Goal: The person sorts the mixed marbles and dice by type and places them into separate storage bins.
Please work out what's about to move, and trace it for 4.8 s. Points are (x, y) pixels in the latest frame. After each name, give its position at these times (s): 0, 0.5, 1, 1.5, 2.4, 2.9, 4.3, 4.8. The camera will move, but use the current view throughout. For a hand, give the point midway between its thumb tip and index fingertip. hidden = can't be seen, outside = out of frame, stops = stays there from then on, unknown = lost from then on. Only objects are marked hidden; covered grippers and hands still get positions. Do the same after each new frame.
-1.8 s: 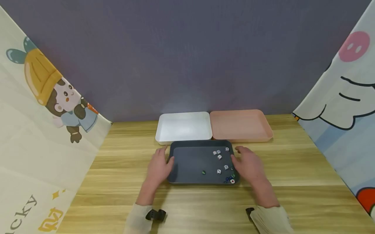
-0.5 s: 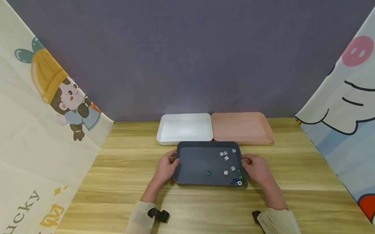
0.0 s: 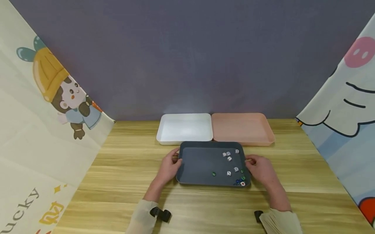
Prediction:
white die: (224, 155) (224, 155) (224, 155) (224, 155) (226, 154) (225, 153) (220, 139) (218, 136)
right hand: (249, 161) (250, 161) (246, 151) (230, 149) (228, 156) (225, 155) (220, 143) (218, 141)

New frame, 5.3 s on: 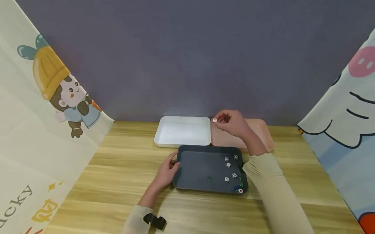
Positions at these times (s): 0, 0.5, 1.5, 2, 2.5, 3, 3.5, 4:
right hand: (217, 123) (216, 117) (218, 123) (218, 127) (225, 125) (229, 127) (233, 150) (233, 161)

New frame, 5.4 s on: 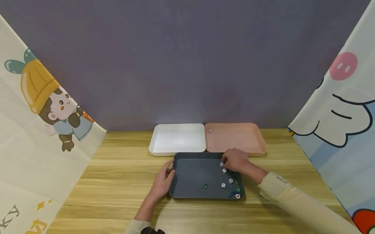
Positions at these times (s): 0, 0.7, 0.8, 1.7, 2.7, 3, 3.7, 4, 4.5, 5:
white die: (222, 164) (215, 162) (214, 161) (207, 161) (216, 123) (214, 118) (212, 118) (212, 121) (214, 125) (214, 128)
right hand: (224, 167) (219, 165) (216, 166) (210, 164) (218, 125) (216, 120) (215, 119) (217, 125) (220, 126) (219, 129)

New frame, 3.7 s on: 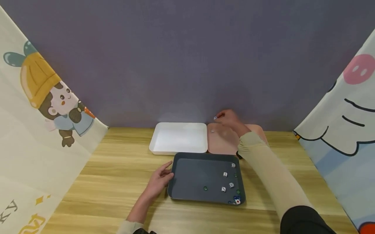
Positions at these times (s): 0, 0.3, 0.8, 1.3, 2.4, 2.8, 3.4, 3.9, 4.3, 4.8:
white die: (215, 118) (215, 122) (217, 126) (217, 129) stops
right hand: (218, 119) (220, 125) (223, 127) (222, 130) (225, 127) (226, 137) (232, 166) (230, 172) stops

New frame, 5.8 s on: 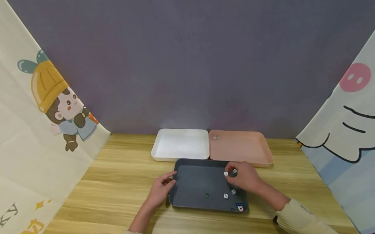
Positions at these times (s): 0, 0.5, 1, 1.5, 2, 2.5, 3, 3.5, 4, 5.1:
white die: (226, 174) (217, 168) (213, 163) (211, 159) (215, 139) (224, 127) (223, 126) (223, 132) (221, 136) (221, 135)
right hand: (228, 177) (218, 170) (214, 167) (212, 163) (216, 141) (226, 127) (225, 127) (229, 136) (227, 140) (228, 136)

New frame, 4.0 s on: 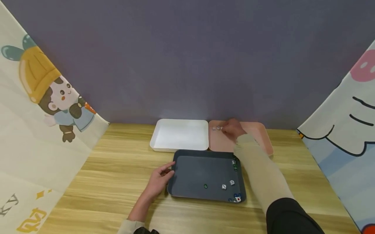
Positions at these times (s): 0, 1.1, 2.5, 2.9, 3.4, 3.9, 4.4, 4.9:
white die: (224, 187) (224, 187) (222, 183) (221, 180) (216, 171) (214, 166) (209, 161) (211, 159)
right hand: (228, 132) (228, 128) (225, 186) (223, 184) (217, 174) (215, 170) (211, 165) (212, 163)

